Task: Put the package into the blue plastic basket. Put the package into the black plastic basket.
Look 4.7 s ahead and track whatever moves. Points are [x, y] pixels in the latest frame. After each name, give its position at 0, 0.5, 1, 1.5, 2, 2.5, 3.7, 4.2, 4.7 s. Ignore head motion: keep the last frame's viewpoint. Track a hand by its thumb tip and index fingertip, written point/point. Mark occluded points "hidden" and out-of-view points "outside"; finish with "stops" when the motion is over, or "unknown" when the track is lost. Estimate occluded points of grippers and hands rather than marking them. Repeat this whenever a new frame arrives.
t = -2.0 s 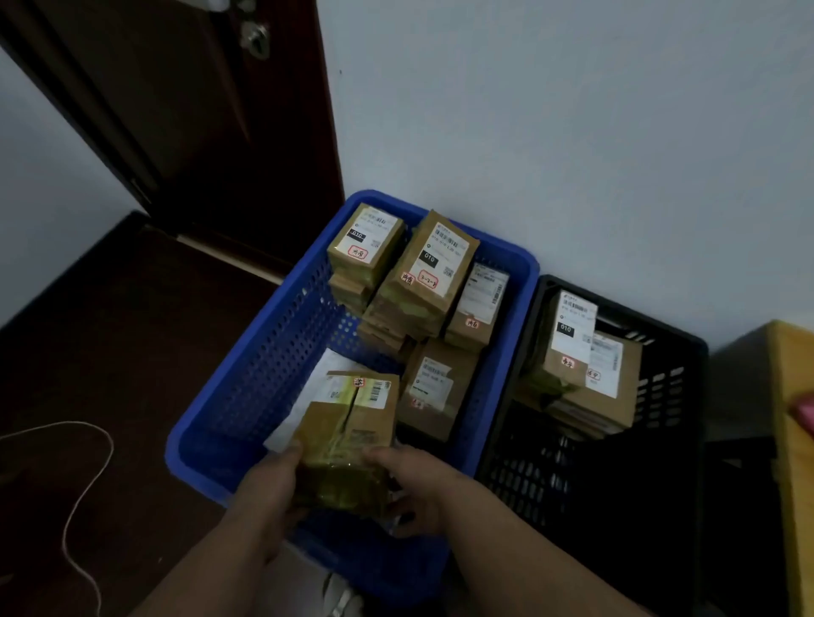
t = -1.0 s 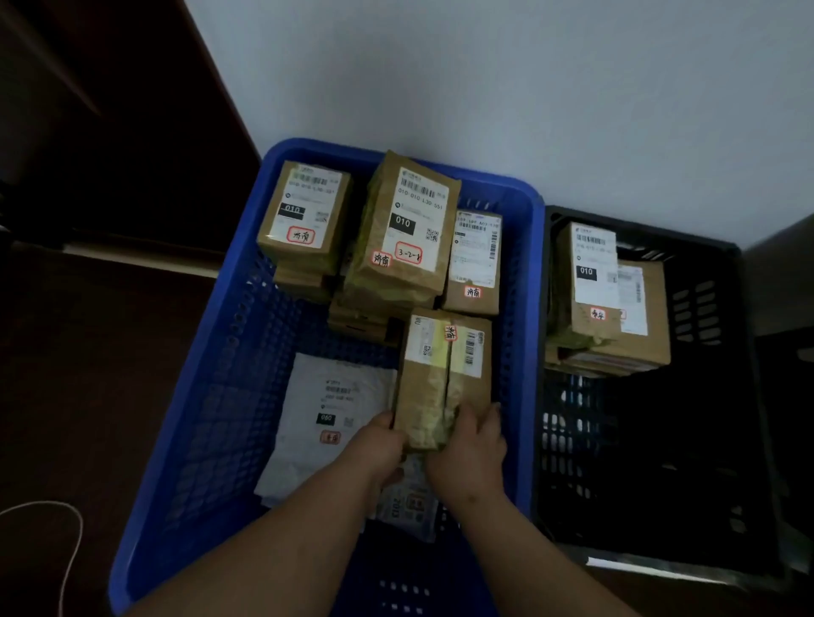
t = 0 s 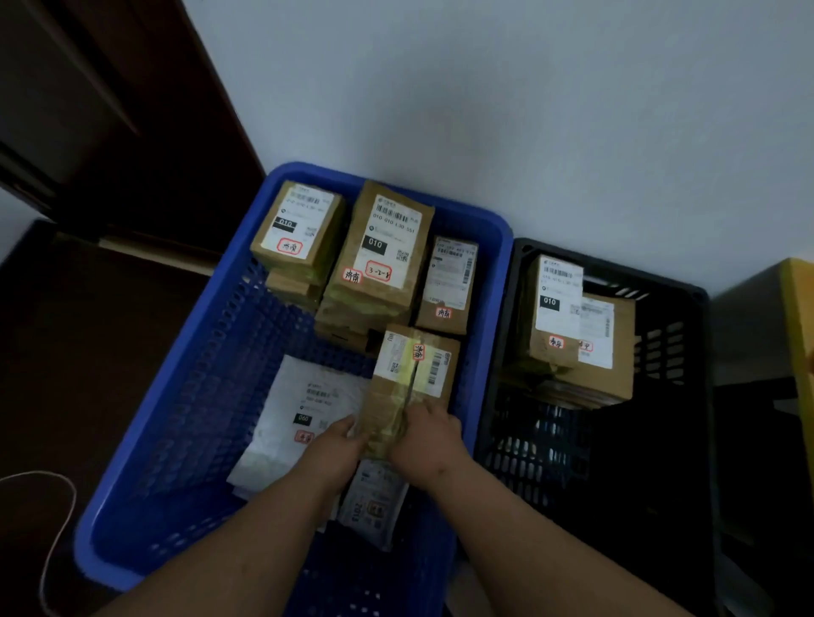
left hand: [371, 429]/[354, 409] [389, 484]/[394, 453] outside outside outside outside outside outside outside
right hand: [383, 441]/[401, 418] [441, 536]/[448, 497] outside outside outside outside outside outside outside

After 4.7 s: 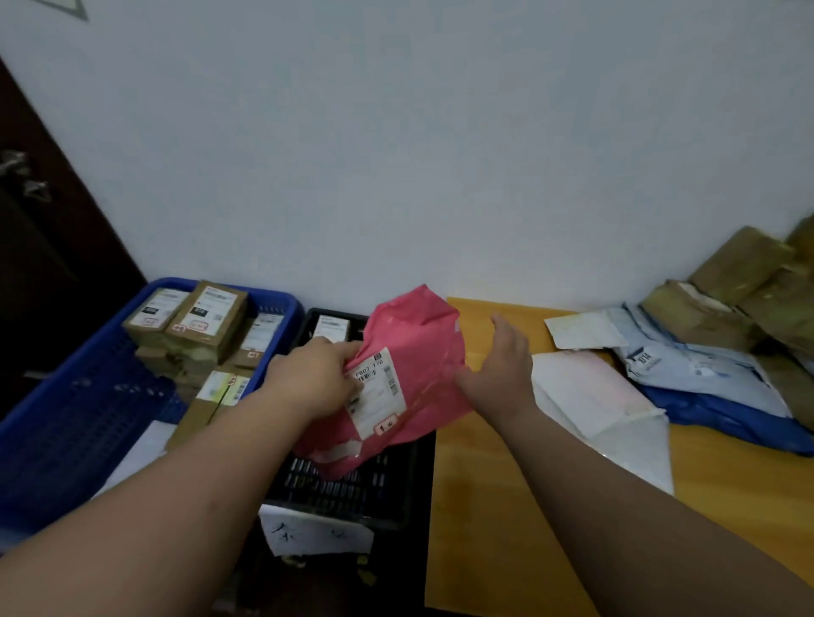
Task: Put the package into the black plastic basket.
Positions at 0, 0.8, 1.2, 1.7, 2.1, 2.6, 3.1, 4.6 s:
pink plastic mailer bag: [392, 379] [335, 419] [336, 436] [336, 468] [340, 450] [343, 457] [339, 468] [362, 450]
left hand: [364, 376]/[371, 344] [305, 369]/[308, 346] [293, 393]/[297, 382] [309, 445]/[312, 431] [321, 469]/[320, 455] [328, 448]/[328, 420] [329, 465]/[329, 431] [351, 406]/[353, 372]
right hand: [450, 362]/[494, 318] [358, 406]/[377, 378] [362, 413]/[382, 399] [363, 447]/[373, 443] [361, 452]/[394, 427] [355, 462]/[371, 440] [339, 480]/[355, 450] [420, 410]/[424, 401]

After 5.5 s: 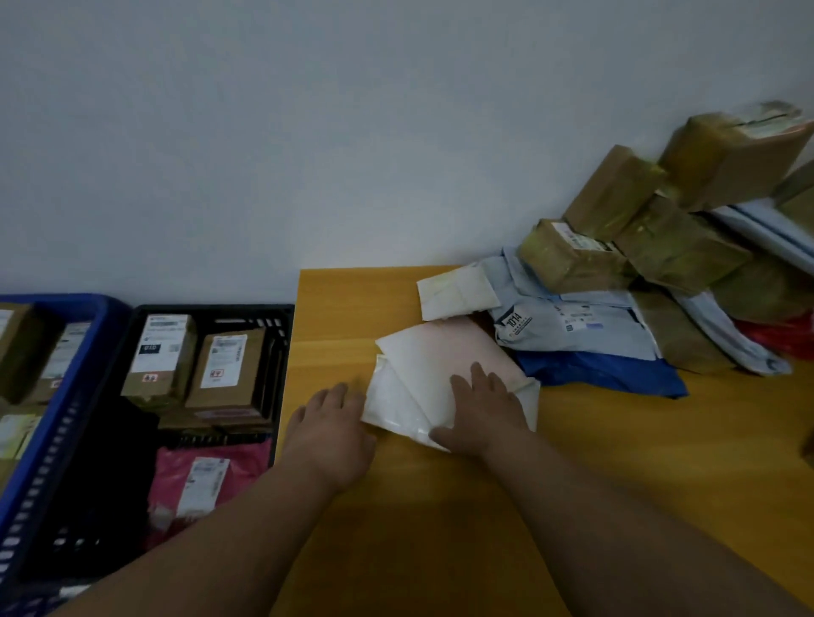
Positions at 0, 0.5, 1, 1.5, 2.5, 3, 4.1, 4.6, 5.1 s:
white envelope with pinkish tint: [448, 363] [447, 361] [452, 330] [401, 359] [186, 432] [163, 479] [202, 482] stops
glossy white bubble mailer: [407, 407] [407, 407] [407, 407] [407, 407] [407, 407] [407, 407] [440, 396] [453, 383] [436, 309]
left hand: [375, 426]/[361, 379] [381, 433]/[367, 392] [377, 376]/[348, 343] [330, 379]/[316, 359] [121, 491]/[103, 461] [90, 540]/[91, 517] [321, 425]/[306, 395] [364, 428]/[348, 398] [368, 345]/[349, 332]
right hand: [431, 428]/[453, 374] [434, 414]/[444, 385] [491, 306]/[486, 307] [474, 331]/[462, 330] [234, 436]/[253, 393] [205, 489]/[203, 476] [405, 428]/[415, 380] [455, 396]/[456, 387] [478, 305]/[475, 307]

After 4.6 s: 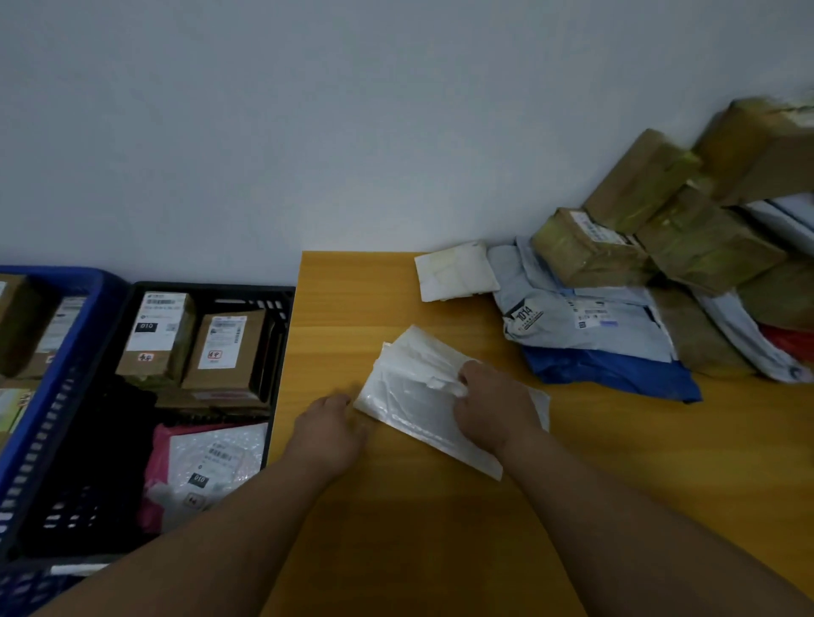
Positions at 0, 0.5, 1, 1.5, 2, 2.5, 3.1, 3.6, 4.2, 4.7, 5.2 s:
glossy white bubble mailer: [458, 379] [440, 300] [426, 342] [358, 357] [223, 412] [131, 434] [171, 480] [192, 478] stops
white padded mailer: [420, 413] [420, 413] [420, 413] [420, 413] [420, 413] [420, 413] [420, 413] [420, 413] [430, 417] [430, 413] [463, 438]
left hand: [363, 420]/[347, 388] [370, 336]/[350, 320] [383, 357]/[384, 351] [325, 374]/[310, 352] [111, 420]/[114, 403] [36, 460]/[43, 436] [124, 501]/[116, 484] [194, 448]/[183, 415] [351, 438]/[335, 390] [383, 436]/[355, 380] [368, 413]/[365, 413]
right hand: [459, 392]/[461, 382] [490, 298]/[486, 300] [470, 337]/[459, 322] [433, 371]/[417, 349] [292, 367]/[287, 358] [197, 389]/[193, 388] [198, 471]/[206, 438] [224, 402]/[222, 385] [462, 455]/[454, 410] [477, 416]/[468, 419] [488, 413]/[480, 414]

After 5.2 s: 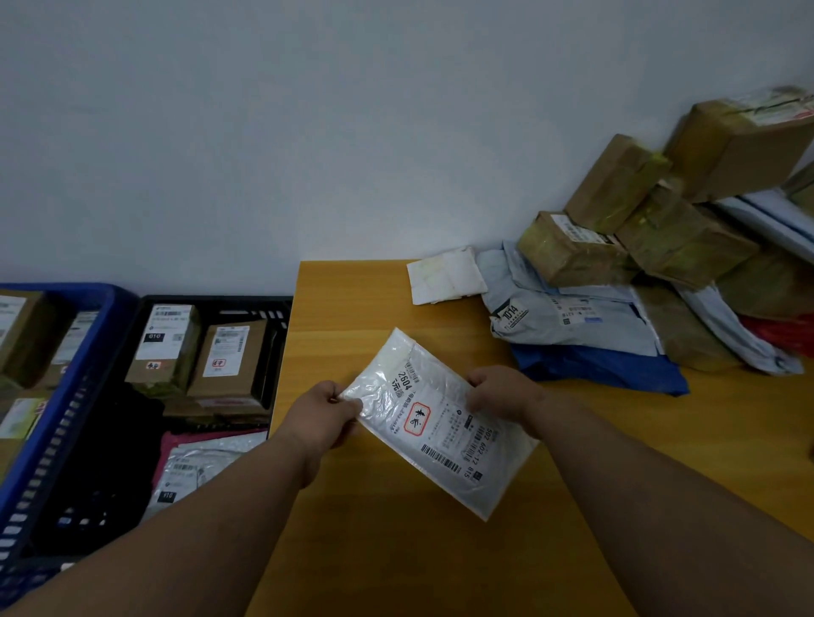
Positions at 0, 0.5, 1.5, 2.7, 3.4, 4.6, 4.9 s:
white padded mailer: [439, 422] [369, 414] [169, 472] [170, 513] stops
left hand: [357, 407]/[353, 407] [284, 413]/[283, 406] [79, 480]/[73, 477] [345, 439]/[325, 402] [406, 394]/[386, 358] [690, 311]/[656, 285] [731, 312]/[705, 281]
right hand: [471, 406]/[464, 407] [429, 400]/[422, 399] [199, 441]/[197, 431] [451, 431]/[441, 408] [523, 420]/[517, 396] outside outside

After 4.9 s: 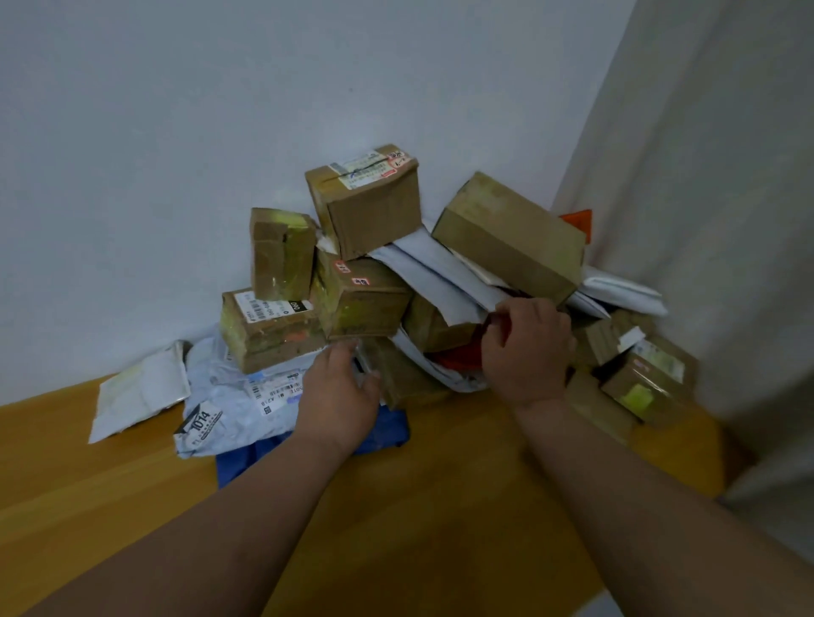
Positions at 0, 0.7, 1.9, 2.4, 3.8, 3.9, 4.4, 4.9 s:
large flat cardboard box: [510, 238] [509, 240] [467, 294] [418, 333] outside outside outside outside
left hand: [373, 371]/[355, 342] [510, 295]/[480, 261] [472, 319]/[467, 323] [418, 427]/[392, 381] outside outside outside outside
right hand: [495, 327]/[499, 315] [579, 254]/[552, 282] [575, 339]/[564, 296] [523, 367]/[504, 374] outside outside outside outside

